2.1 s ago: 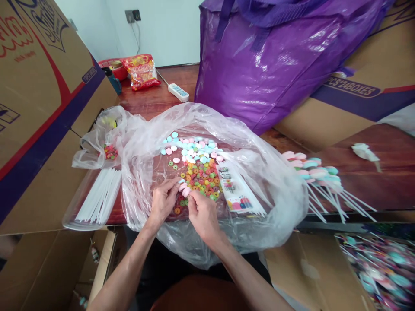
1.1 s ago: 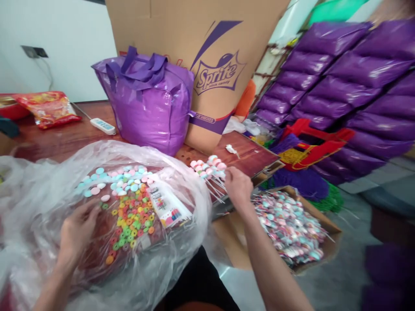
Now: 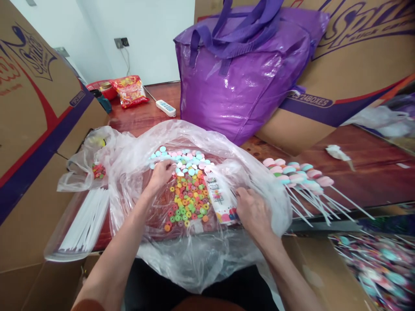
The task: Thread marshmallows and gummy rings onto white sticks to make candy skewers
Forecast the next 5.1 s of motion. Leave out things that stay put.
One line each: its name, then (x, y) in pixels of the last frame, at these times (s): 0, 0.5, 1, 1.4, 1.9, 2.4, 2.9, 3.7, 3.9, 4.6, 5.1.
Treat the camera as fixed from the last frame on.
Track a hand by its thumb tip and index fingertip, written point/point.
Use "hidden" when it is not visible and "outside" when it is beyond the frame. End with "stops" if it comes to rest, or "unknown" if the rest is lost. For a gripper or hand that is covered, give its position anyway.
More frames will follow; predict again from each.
white skewer stick: hidden hidden hidden (231, 188) (183, 207) (177, 210) (185, 202) (182, 206) (181, 205) (178, 215) (190, 204)
pastel marshmallow: hidden (159, 187) (160, 195) (164, 196) (167, 192) (169, 199) (181, 197) (179, 201) (177, 199) (174, 213) (188, 199)
green gummy ring: hidden hidden hidden hidden hidden (163, 181) (161, 182) (157, 185) (157, 185) (169, 209) (184, 194)
left hand: (176, 165)/(177, 169) (162, 188)/(162, 187) (163, 197)/(163, 191) (169, 197)/(166, 192) (169, 195)/(168, 187) (169, 200)/(170, 193) (163, 186)/(168, 178) (160, 181)/(164, 182) (161, 181)/(162, 182) (172, 210)/(172, 209) (170, 175)/(172, 176)
right hand: (243, 197)/(237, 197) (240, 197)/(233, 196) (242, 202)/(236, 197) (245, 203)/(240, 196) (195, 220)/(182, 210) (182, 217)/(171, 207) (185, 204)/(181, 209) (185, 209)/(179, 209) (185, 208)/(178, 205) (181, 215)/(179, 227) (192, 205)/(189, 213)

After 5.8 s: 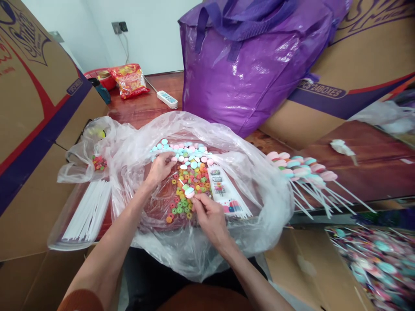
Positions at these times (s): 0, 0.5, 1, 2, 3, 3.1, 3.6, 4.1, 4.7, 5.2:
white skewer stick: (193, 198) (192, 197) (192, 197) (187, 196) (180, 201) (181, 201) (195, 197) (194, 198) (189, 198) (189, 198)
pastel marshmallow: (189, 193) (188, 193) (188, 193) (184, 192) (177, 197) (178, 197) (192, 193) (191, 193) (186, 194) (185, 194)
pastel marshmallow: (174, 159) (173, 162) (177, 161) (171, 176) (173, 189) (176, 190) (185, 185) (184, 185) (179, 185) (178, 185)
left hand: (175, 161)/(177, 156) (172, 163)/(176, 163) (175, 160)/(180, 165) (175, 177)/(174, 172) (169, 191)/(174, 186) (172, 192)/(178, 188) (173, 182)/(179, 181) (174, 176)/(180, 176) (176, 180)/(173, 178) (172, 182)/(169, 180)
right hand: (194, 199)/(191, 205) (193, 199)/(190, 203) (193, 199)/(190, 204) (191, 199)/(184, 197) (183, 203)/(180, 212) (183, 202)/(177, 208) (196, 197)/(194, 204) (196, 198)/(194, 206) (191, 199)/(188, 205) (191, 199)/(188, 206)

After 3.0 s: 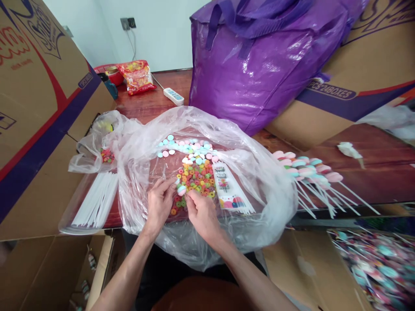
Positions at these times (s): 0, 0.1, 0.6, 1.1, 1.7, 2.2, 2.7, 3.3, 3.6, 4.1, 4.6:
white skewer stick: (185, 194) (186, 195) (200, 192) (199, 192) (194, 192) (194, 192) (191, 194) (203, 188) stops
pastel marshmallow: (182, 190) (184, 190) (197, 187) (196, 187) (191, 188) (190, 188) (188, 190) (201, 183) stops
green gummy ring: hidden hidden (194, 183) (193, 183) (188, 184) (187, 184) (186, 186) (198, 178) stops
pastel marshmallow: (178, 182) (182, 183) (190, 179) (190, 179) (185, 179) (183, 179) (184, 183) (196, 174) stops
orange gummy ring: hidden hidden hidden hidden (179, 172) (178, 174) (180, 179) (193, 168) stops
left hand: (175, 185)/(179, 180) (177, 185)/(184, 182) (178, 177)/(184, 176) (180, 171)/(185, 171) (182, 174)/(179, 171) (179, 175)/(176, 174) (182, 180)/(176, 175) (192, 161)/(195, 162) (185, 157)/(182, 161) (181, 161)/(179, 160) (189, 161)/(189, 160)
right hand: (188, 196)/(185, 205) (188, 195)/(182, 201) (201, 191)/(199, 198) (201, 192)/(199, 200) (196, 193)/(193, 199) (196, 193)/(193, 200) (193, 193)/(192, 204) (205, 188)/(201, 196) stops

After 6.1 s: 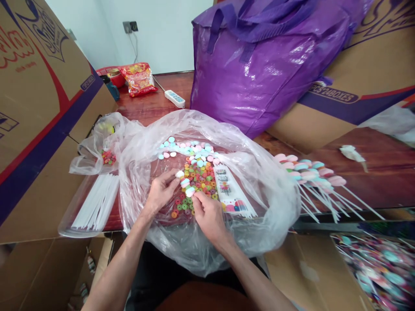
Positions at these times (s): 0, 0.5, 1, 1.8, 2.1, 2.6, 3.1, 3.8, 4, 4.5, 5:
white skewer stick: (193, 196) (189, 196) (185, 191) (313, 178) hidden hidden hidden hidden hidden hidden hidden
pastel marshmallow: (190, 192) (186, 192) (182, 188) (303, 168) hidden hidden hidden hidden hidden hidden hidden
pastel marshmallow: (185, 183) (182, 185) (180, 183) (294, 159) hidden hidden hidden hidden hidden hidden hidden
white marshmallow: (180, 175) (180, 178) (179, 179) (289, 151) hidden hidden hidden hidden hidden hidden hidden
white skewer stick: hidden hidden hidden hidden hidden hidden hidden hidden hidden (248, 192) (188, 194)
left hand: (180, 178)/(182, 171) (178, 181)/(182, 175) (175, 182)/(177, 176) (176, 175)/(173, 171) (171, 176)/(168, 172) (166, 142)/(168, 141) (177, 143)/(180, 138) (165, 178)/(168, 173) (163, 182)/(165, 177) (165, 179)/(166, 171) (170, 181)/(175, 175)
right hand: (195, 197)/(191, 204) (191, 195)/(186, 201) (186, 192)/(180, 196) (317, 186)/(298, 187) (349, 188)/(344, 189) (227, 186)/(223, 182) (224, 188)/(224, 180) (243, 188)/(239, 187) (242, 188)/(240, 189) (258, 204)/(253, 206) (200, 202)/(194, 208)

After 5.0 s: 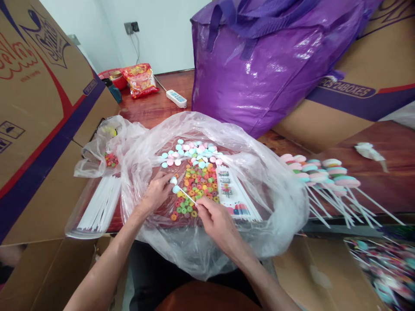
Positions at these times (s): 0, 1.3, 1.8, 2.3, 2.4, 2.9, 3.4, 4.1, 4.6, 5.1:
white skewer stick: (189, 197) (209, 193) (200, 197) (192, 203) (192, 202) (190, 202) (193, 201) (203, 197) (202, 199) (200, 200)
pale blue marshmallow: (173, 180) (205, 186) (195, 192) (188, 197) (187, 197) (185, 197) (189, 195) (199, 191) (197, 192) (195, 193)
red gummy ring: hidden hidden (182, 183) (183, 190) (183, 191) (180, 190) (186, 190) (196, 186) (194, 188) (192, 189)
blue marshmallow: (176, 189) (176, 189) (176, 189) (176, 189) (176, 189) (176, 189) (176, 189) (176, 189) (176, 189) (170, 180)
left hand: (172, 183)/(176, 177) (187, 187)/(195, 183) (179, 185)/(178, 185) (180, 192)/(185, 189) (180, 192)/(185, 190) (178, 190)/(176, 178) (182, 185)/(177, 174) (121, 164)/(119, 162) (168, 186)/(173, 185) (170, 181)/(173, 176)
right hand: (201, 205)/(195, 211) (213, 196)/(204, 193) (206, 203)/(196, 198) (198, 209)/(188, 203) (198, 209)/(188, 203) (197, 209)/(186, 205) (200, 207)/(190, 204) (208, 205)/(202, 200) (207, 205)/(200, 201) (207, 205)/(199, 203)

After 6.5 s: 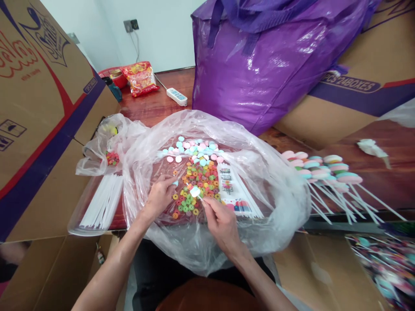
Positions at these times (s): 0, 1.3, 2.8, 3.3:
white skewer stick: (200, 199) (190, 200) (205, 199) (205, 199)
pale blue marshmallow: (195, 192) (185, 194) (201, 194) (201, 195)
red gummy ring: (191, 187) (180, 189) (198, 191) (198, 191)
blue marshmallow: (176, 183) (175, 183) (195, 186) (195, 186)
left hand: (173, 185)/(181, 179) (175, 185)/(175, 177) (183, 181)/(185, 180) (185, 181)/(191, 180)
right hand: (206, 203)/(199, 201) (195, 205)/(190, 209) (208, 199)/(203, 206) (207, 200)/(203, 206)

